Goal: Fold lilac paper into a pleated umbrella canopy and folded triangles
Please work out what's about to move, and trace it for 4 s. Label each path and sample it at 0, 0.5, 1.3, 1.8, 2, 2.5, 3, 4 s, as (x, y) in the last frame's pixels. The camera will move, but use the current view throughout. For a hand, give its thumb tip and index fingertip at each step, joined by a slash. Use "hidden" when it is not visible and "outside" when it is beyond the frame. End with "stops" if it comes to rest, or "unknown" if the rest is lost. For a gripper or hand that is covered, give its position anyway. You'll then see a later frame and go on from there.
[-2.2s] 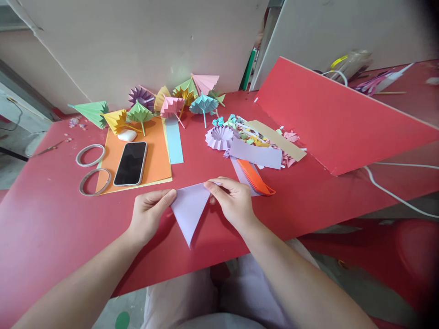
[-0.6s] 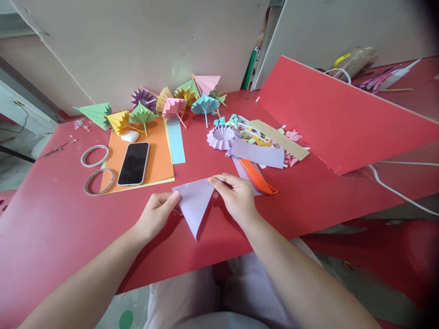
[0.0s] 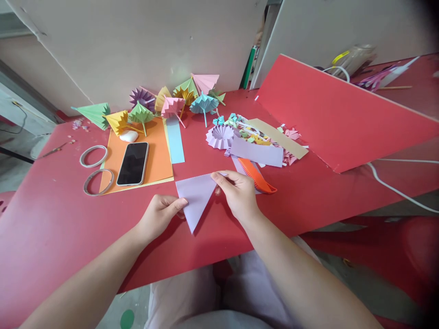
lilac square paper sheet: (195, 197) (196, 195) (197, 194) (199, 189) (200, 186) (203, 183) (205, 180) (202, 170)
left hand: (189, 197)/(187, 216) (190, 198)/(190, 218) (200, 203)/(199, 217) (203, 209)/(200, 223) (203, 211)/(201, 222) (202, 210)/(201, 219) (202, 211)/(200, 220) (188, 192)/(186, 201)
right hand: (211, 173)/(209, 178) (211, 173)/(209, 179) (211, 172)/(211, 181) (215, 168)/(214, 176) (218, 166)/(218, 178) (222, 163)/(223, 177) (225, 161)/(226, 174) (223, 164)/(224, 169)

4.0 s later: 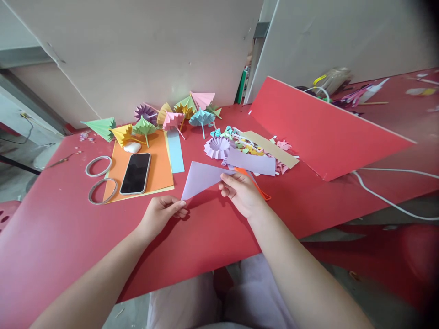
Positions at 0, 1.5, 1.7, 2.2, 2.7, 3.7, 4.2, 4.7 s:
lilac square paper sheet: (201, 179) (183, 180) (187, 183) (189, 186) (190, 187) (192, 190) (196, 190) (196, 195)
left hand: (188, 200)/(186, 209) (181, 194)/(174, 181) (182, 194)/(173, 180) (180, 192)/(178, 182) (179, 191)/(179, 181) (179, 193)/(177, 182) (168, 193)/(172, 185) (180, 204)/(191, 197)
right hand: (220, 174)/(221, 179) (203, 190)/(191, 186) (194, 197)/(187, 197) (194, 199)/(187, 202) (194, 198)/(189, 202) (204, 186)/(204, 191) (220, 181)/(213, 172) (221, 191)/(211, 186)

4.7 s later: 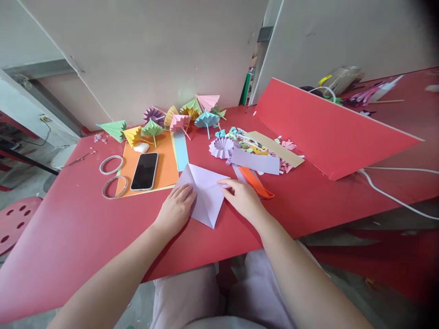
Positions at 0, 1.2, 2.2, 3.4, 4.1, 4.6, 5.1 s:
left hand: (186, 199)/(197, 194) (199, 204)/(200, 192) (205, 209)/(208, 198) (207, 215)/(211, 204) (220, 254)/(223, 242) unknown
right hand: (226, 189)/(216, 183) (217, 193)/(208, 187) (213, 191)/(202, 189) (204, 176)/(195, 171) (197, 183)/(195, 169) (197, 183)/(194, 170) (201, 185)/(195, 175)

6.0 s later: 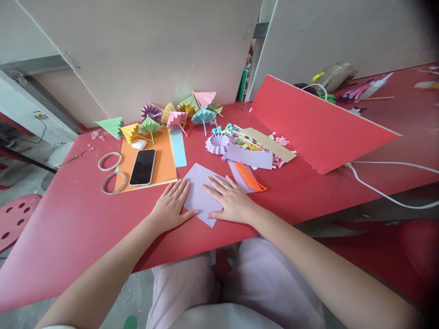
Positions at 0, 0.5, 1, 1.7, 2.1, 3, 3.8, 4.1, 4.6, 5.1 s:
lilac square paper sheet: (200, 191) (204, 205) (210, 224) (199, 202) (199, 202) (203, 202) stops
left hand: (198, 213)/(190, 183) (198, 240)/(195, 203) (203, 256)/(200, 224) (183, 212)/(175, 225) (178, 210)/(179, 196) (214, 226)/(206, 202) (209, 214)/(207, 197) stops
right hand: (207, 215)/(203, 185) (219, 235)/(213, 200) (236, 237)/(219, 221) (216, 204)/(230, 211) (216, 202)/(217, 200) (217, 201)/(211, 196) stops

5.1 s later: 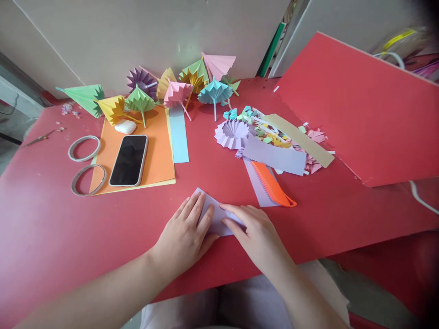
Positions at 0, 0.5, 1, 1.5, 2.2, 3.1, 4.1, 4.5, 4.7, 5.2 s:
left hand: (214, 233)/(212, 207) (214, 233)/(212, 207) (214, 232)/(213, 206) (214, 232)/(213, 206) (214, 232)/(213, 206) (209, 225)/(212, 203) (200, 218)/(204, 211) (206, 224)/(206, 212) stops
right hand: (228, 216)/(219, 206) (229, 215)/(218, 205) (229, 215)/(218, 205) (228, 215)/(219, 206) (228, 215)/(219, 206) (227, 215)/(221, 209) (218, 253)/(202, 244) (225, 253)/(207, 241) (246, 252)/(226, 237) (264, 245)/(241, 226)

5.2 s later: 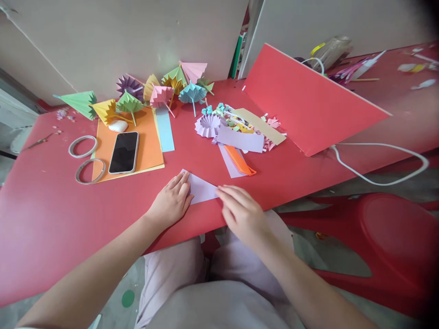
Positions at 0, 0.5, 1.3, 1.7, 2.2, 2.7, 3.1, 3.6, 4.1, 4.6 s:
right hand: (230, 198)/(214, 189) (200, 180)/(200, 174) (201, 182)/(200, 180) (198, 182)/(201, 181) (195, 181)/(192, 181) (195, 180)/(192, 180) (195, 180)/(192, 180) (201, 189)/(193, 189) (223, 207)/(210, 198) (244, 194)/(229, 183)

